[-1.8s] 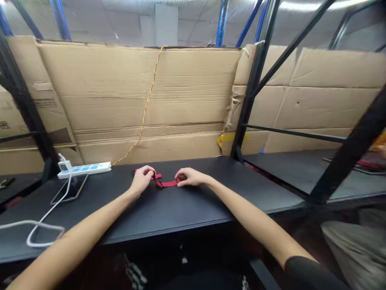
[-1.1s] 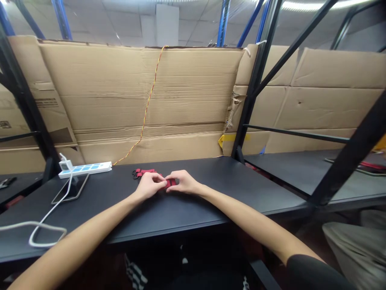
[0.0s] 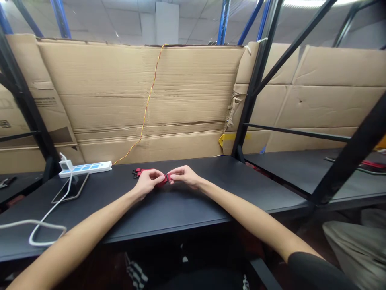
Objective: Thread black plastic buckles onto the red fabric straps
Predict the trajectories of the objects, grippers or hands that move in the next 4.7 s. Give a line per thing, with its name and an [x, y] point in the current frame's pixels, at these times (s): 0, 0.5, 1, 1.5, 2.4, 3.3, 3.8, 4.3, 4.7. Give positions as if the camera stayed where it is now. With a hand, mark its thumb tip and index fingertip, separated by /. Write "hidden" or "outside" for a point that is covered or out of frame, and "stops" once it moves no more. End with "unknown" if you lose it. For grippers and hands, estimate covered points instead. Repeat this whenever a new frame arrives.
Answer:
red fabric strap: [165, 180] [165, 181] [163, 182] [165, 177] [151, 176] [147, 171] stops
left hand: [166, 178]/[164, 178] [167, 179]/[163, 179] [168, 179]/[166, 175] [162, 185]/[163, 179] [148, 179]/[149, 182] unknown

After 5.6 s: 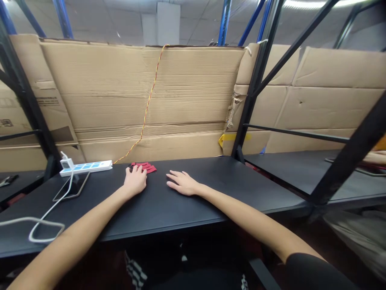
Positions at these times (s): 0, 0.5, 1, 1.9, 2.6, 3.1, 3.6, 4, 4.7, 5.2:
red fabric strap: [148, 171] [161, 181] [162, 185] [168, 183] [188, 165] [194, 164] [198, 165] stops
red fabric strap: [148, 168] [148, 168] [148, 168] [148, 168] [148, 168] [148, 168] [148, 168] [146, 168] [164, 184] [163, 183]
black plastic buckle pair: hidden [161, 183] [161, 187] hidden [154, 176] [171, 166] [175, 168] stops
left hand: [147, 177]/[149, 175] [159, 188]/[166, 179] [163, 181]/[170, 177] [167, 187]/[168, 184] [159, 180]/[159, 174] [177, 169]/[175, 166] [172, 171]/[172, 168] [140, 174]/[141, 173] [164, 191]/[165, 180] [158, 175]/[160, 170]
right hand: [168, 185]/[166, 176] [166, 189]/[162, 182] [166, 189]/[166, 188] [171, 184]/[169, 184] [197, 172]/[188, 165] [192, 167]/[196, 168] [193, 167]/[196, 167] [187, 170]/[187, 171] [163, 193]/[162, 188] [165, 190]/[166, 186]

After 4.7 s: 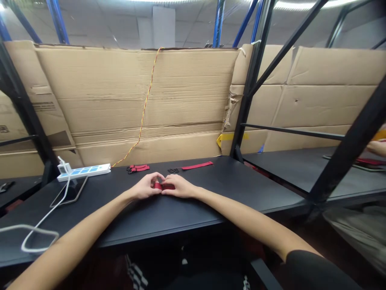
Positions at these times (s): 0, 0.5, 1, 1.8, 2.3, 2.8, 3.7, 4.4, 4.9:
red fabric strap: [162, 186] [161, 185] [165, 186] [177, 182] [188, 177] [190, 175] [197, 169] stops
red fabric strap: [142, 168] [142, 168] [142, 168] [142, 168] [142, 168] [142, 168] [162, 180] [162, 186] [162, 186]
black plastic buckle pair: hidden [163, 186] [164, 186] [159, 185] [165, 179] [181, 172] hidden [178, 173] [178, 173]
black plastic buckle pair: hidden hidden hidden hidden hidden hidden [154, 181] [165, 188] [164, 186]
left hand: [163, 193]/[164, 182] [157, 177]/[159, 172] [166, 190]/[169, 185] [161, 187]/[162, 185] [168, 182]/[168, 182] [182, 176]/[183, 177] [151, 184]/[157, 183] [163, 191]/[166, 188] [156, 175]/[159, 173]
right hand: [162, 195]/[162, 190] [164, 193]/[165, 188] [167, 192]/[166, 187] [192, 181]/[191, 181] [181, 176]/[185, 176] unknown

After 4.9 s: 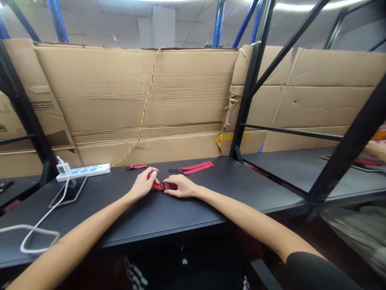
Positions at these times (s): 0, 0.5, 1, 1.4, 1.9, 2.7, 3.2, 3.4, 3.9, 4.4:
red fabric strap: [163, 186] [168, 184] [171, 188] [197, 179] [201, 173] stops
red fabric strap: [139, 167] [139, 167] [139, 167] [139, 167] [139, 167] [148, 176] [164, 188] [164, 190] [161, 188] [158, 187]
black plastic buckle pair: [164, 186] [164, 187] [163, 188] [160, 185] [185, 178] stops
left hand: [156, 175]/[159, 173] [168, 191]/[170, 185] [166, 193]/[162, 192] [164, 188]/[160, 189] [189, 182]/[184, 182] [142, 178]/[143, 178] [161, 193]/[162, 187] [159, 196]/[161, 190] [157, 179]/[159, 180] [166, 194]/[167, 188]
right hand: [165, 194]/[164, 188] [167, 191]/[164, 187] [178, 188]/[176, 188] [209, 177]/[208, 178] [210, 171]/[209, 165] [190, 162]/[191, 159] [163, 195]/[161, 190] [165, 196]/[163, 192] [166, 194]/[164, 188] [166, 190]/[165, 192]

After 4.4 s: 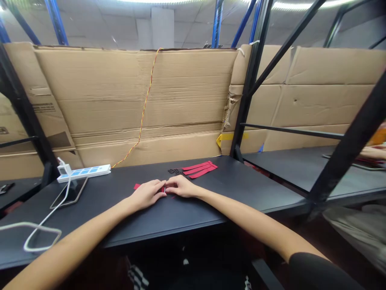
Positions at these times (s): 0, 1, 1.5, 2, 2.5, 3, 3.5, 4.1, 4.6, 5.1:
red fabric strap: [198, 169] [198, 169] [198, 169] [198, 169] [206, 168] hidden hidden [200, 165] stops
red fabric strap: [158, 188] [200, 181] [203, 179] [205, 177] [212, 173] hidden hidden [212, 170] [212, 170] [206, 176]
left hand: [166, 195]/[168, 189] [159, 191]/[160, 188] [191, 193]/[190, 191] [189, 178]/[183, 170] [190, 173]/[181, 168] [188, 168]/[181, 164] unknown
right hand: [166, 191]/[165, 193] [213, 177]/[214, 178] unknown

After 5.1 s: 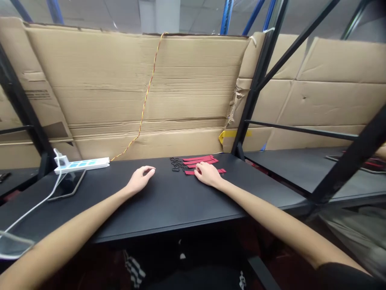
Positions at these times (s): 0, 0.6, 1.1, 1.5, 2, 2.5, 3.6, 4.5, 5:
red fabric strap: [205, 172] [163, 184] [145, 187] [146, 187] [145, 190] [155, 186] [165, 174] stops
black plastic slider buckle: [183, 168] [183, 167] [183, 166] [182, 172] [180, 175] [169, 179] [167, 174] [167, 173] [166, 171]
left hand: [154, 170]/[156, 171] [171, 192]/[175, 190] [163, 187]/[167, 182] [165, 187]/[165, 187] [167, 193]/[166, 190] [168, 184]/[166, 187] [168, 176]/[167, 177] [167, 174]/[166, 173] [166, 173]/[166, 173]
right hand: [196, 171]/[198, 173] [175, 168]/[176, 168] [186, 169]/[185, 170] [184, 176]/[182, 175] [182, 182]/[179, 176] [172, 182]/[168, 178] [168, 176]/[165, 173] stops

